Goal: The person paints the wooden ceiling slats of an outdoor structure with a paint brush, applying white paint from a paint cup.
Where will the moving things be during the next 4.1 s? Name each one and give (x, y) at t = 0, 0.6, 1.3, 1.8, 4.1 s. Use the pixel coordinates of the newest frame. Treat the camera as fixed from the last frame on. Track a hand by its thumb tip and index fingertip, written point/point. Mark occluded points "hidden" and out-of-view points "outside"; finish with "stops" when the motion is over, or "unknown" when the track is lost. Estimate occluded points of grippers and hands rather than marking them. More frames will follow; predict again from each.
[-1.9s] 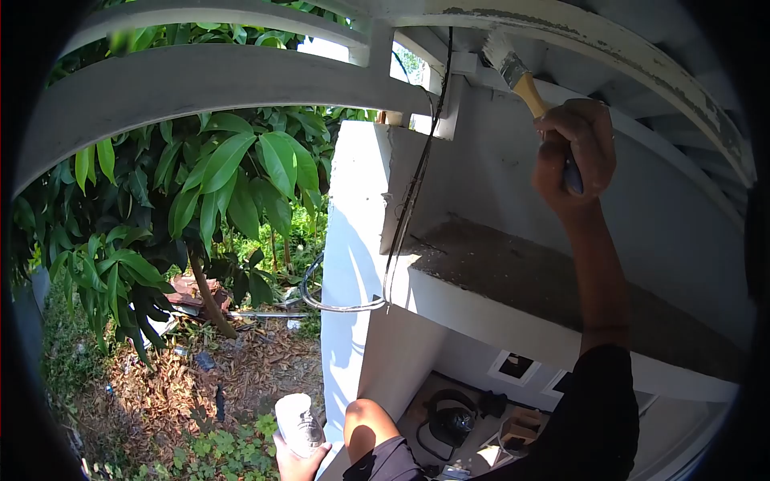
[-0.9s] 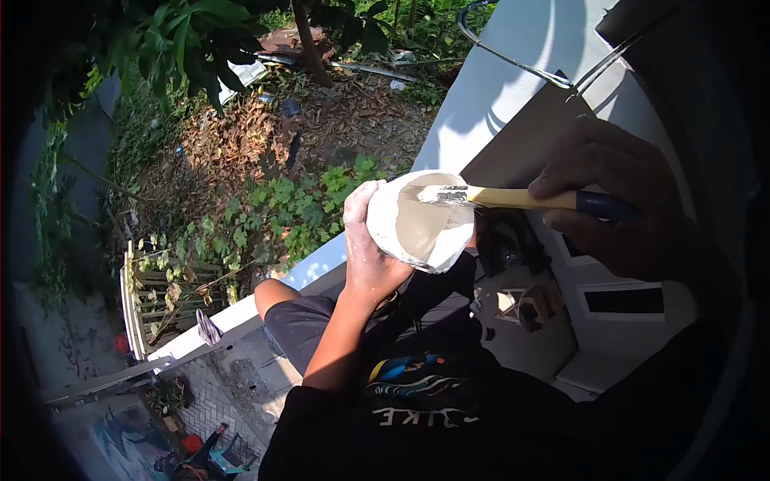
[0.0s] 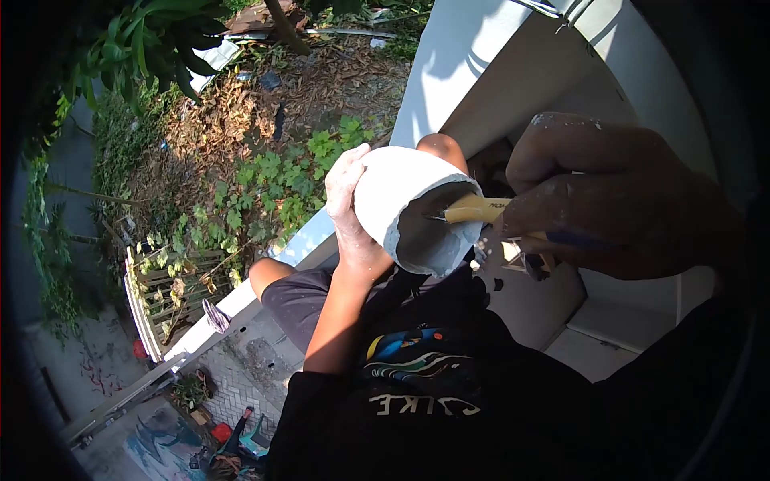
paint brush with yellow and blue handle: (487, 210) (480, 216) (512, 153) (510, 91) hidden
white plastic paint cup: (415, 209) (419, 204) (416, 183) (398, 166) (406, 100)
left hand: (423, 203)/(352, 156) (437, 211)/(362, 155) (437, 213)/(364, 150) (438, 213)/(373, 151) (433, 196)/(346, 100)
right hand: (533, 258)/(513, 225) (524, 256)/(504, 228) (545, 169)/(533, 134) (564, 41)/(543, 48) (684, 92)/(657, 44)

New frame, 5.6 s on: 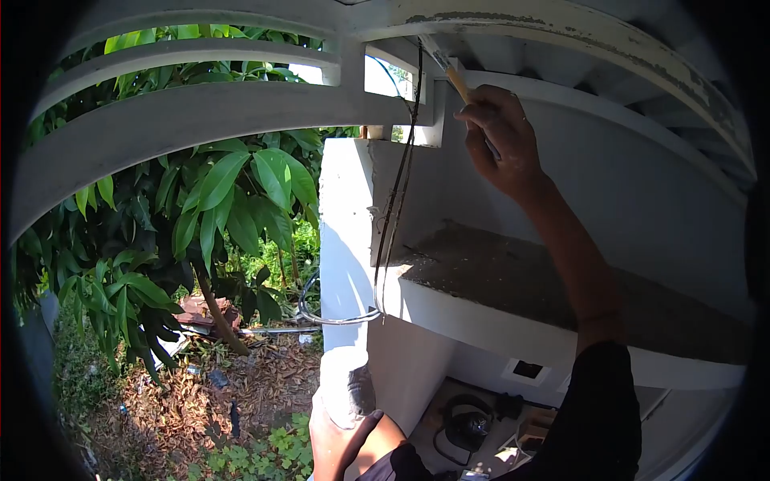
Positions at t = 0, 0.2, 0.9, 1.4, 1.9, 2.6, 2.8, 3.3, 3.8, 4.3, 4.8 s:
paint brush with yellow and blue handle: (457, 82) (441, 78) (490, 83) (458, 71) (399, 80) (446, 63) (521, 77) (562, 85) (577, 92) (473, 84) (493, 157)
white plastic paint cup: (346, 386) (345, 392) (332, 399) (330, 405) (333, 403) (326, 402) (320, 396) (324, 394) (325, 389) (335, 388) (318, 392)
left hand: (374, 409)/(335, 387) (373, 419)/(332, 398) (362, 425)/(325, 404) (362, 431)/(324, 409) (365, 429)/(327, 406) (359, 429)/(321, 405) (353, 423)/(316, 399) (355, 422)/(319, 395) (356, 417)/(322, 393) (364, 421)/(328, 391) (350, 422)/(313, 396)
right hand: (470, 125)/(463, 114) (452, 121)/(447, 109) (485, 122)/(478, 113) (466, 108)/(454, 99) (419, 112)/(405, 102) (460, 95)/(448, 86) (515, 116)/(509, 107) (555, 126)/(550, 113) (576, 132)/(567, 121) (478, 119)/(468, 102) (506, 173)/(502, 165)

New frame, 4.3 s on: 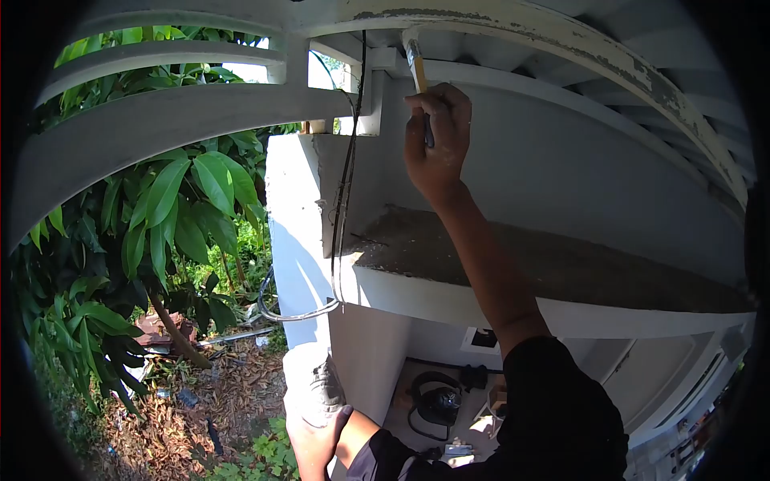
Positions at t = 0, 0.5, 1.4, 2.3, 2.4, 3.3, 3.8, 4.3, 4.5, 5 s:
paint brush with yellow and blue handle: (420, 79) (435, 144) (523, 88) (557, 74) (558, 88) (377, 264) (484, 223) (493, 230) (491, 234) (486, 243)
white plastic paint cup: (313, 382) (298, 389) (315, 390) (319, 395) (314, 393) (281, 424) (302, 465) hidden hidden hidden
left hand: (348, 409)/(306, 387) (335, 412)/(294, 394) (348, 415)/(310, 395) (352, 418)/(312, 398) (347, 417)/(309, 398) (318, 444)/(268, 425) (333, 470)/(289, 465) unknown
right hand: (423, 111)/(415, 97) (450, 158)/(444, 152) (542, 81)/(545, 61) (584, 81)/(580, 70) (584, 106)/(578, 98) (409, 278)/(398, 271) (512, 247)/(511, 240) (515, 248)/(514, 239) (508, 252)/(506, 243) (504, 256)/(502, 250)

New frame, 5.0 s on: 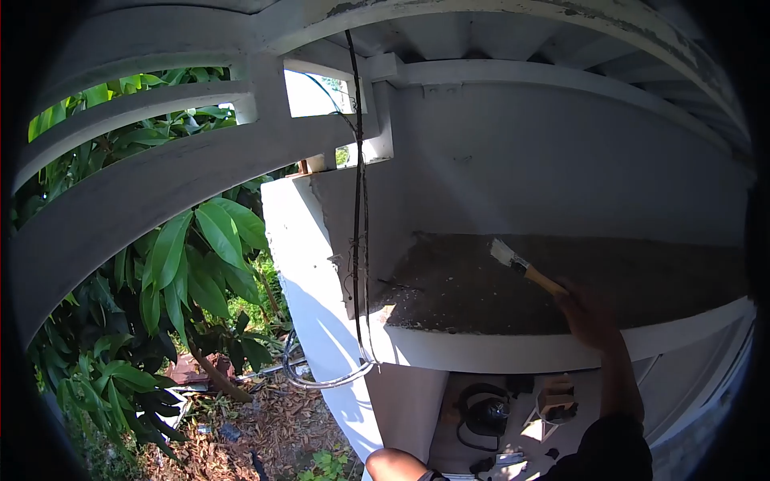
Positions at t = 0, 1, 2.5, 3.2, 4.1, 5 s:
paint brush with yellow and blue handle: (538, 278) (534, 278) (598, 255) (461, 437) (495, 437) (620, 217)
white plastic paint cup: hidden hidden outside (407, 472) (474, 450) (596, 249)
right hand: (560, 293)/(555, 282) (557, 293)/(549, 289) (613, 269)/(605, 260) (494, 424)/(482, 418) outside/(463, 445) (591, 262)/(599, 232)

